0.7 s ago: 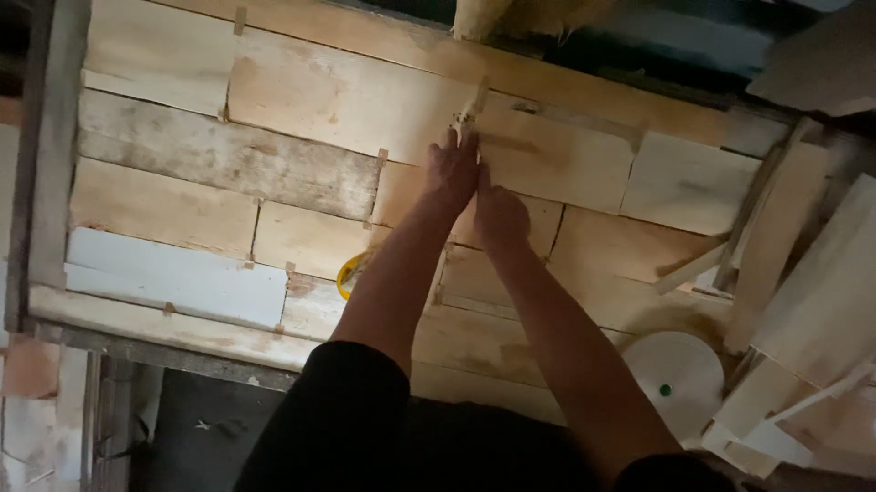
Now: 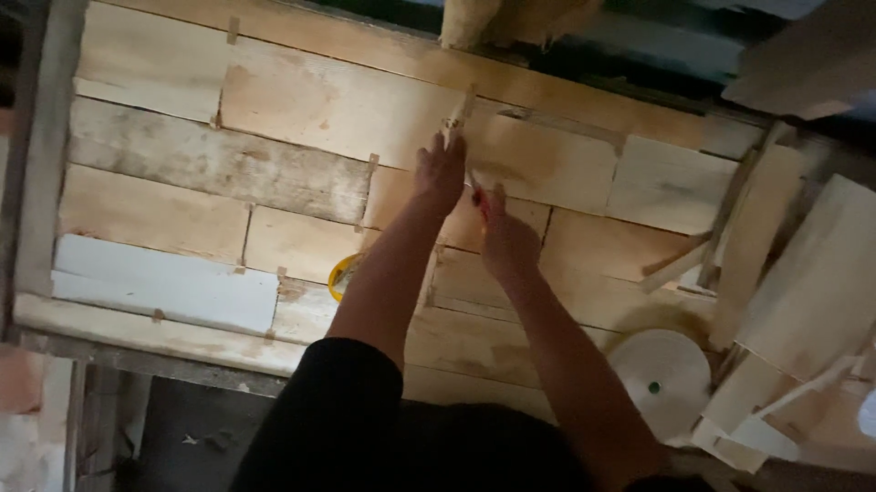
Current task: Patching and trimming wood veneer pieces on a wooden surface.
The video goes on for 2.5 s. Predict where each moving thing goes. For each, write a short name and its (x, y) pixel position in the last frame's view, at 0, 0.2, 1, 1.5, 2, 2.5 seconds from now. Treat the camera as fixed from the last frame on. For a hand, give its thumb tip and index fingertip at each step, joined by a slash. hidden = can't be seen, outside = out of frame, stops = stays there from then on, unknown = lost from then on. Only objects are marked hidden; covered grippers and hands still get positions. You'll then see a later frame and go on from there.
red utility knife: (479, 195) (492, 258) (477, 336) (496, 344) (488, 366) (529, 365)
left hand: (454, 172)/(458, 140) (453, 173)/(459, 139) (456, 156)/(458, 93) (474, 130)/(442, 89) (468, 305)/(461, 313) (445, 331)/(448, 321)
right hand: (485, 231)/(502, 190) (495, 277)/(506, 261) (493, 353)/(496, 335) (507, 368)/(506, 343) (510, 387)/(510, 369) (537, 383)/(537, 364)

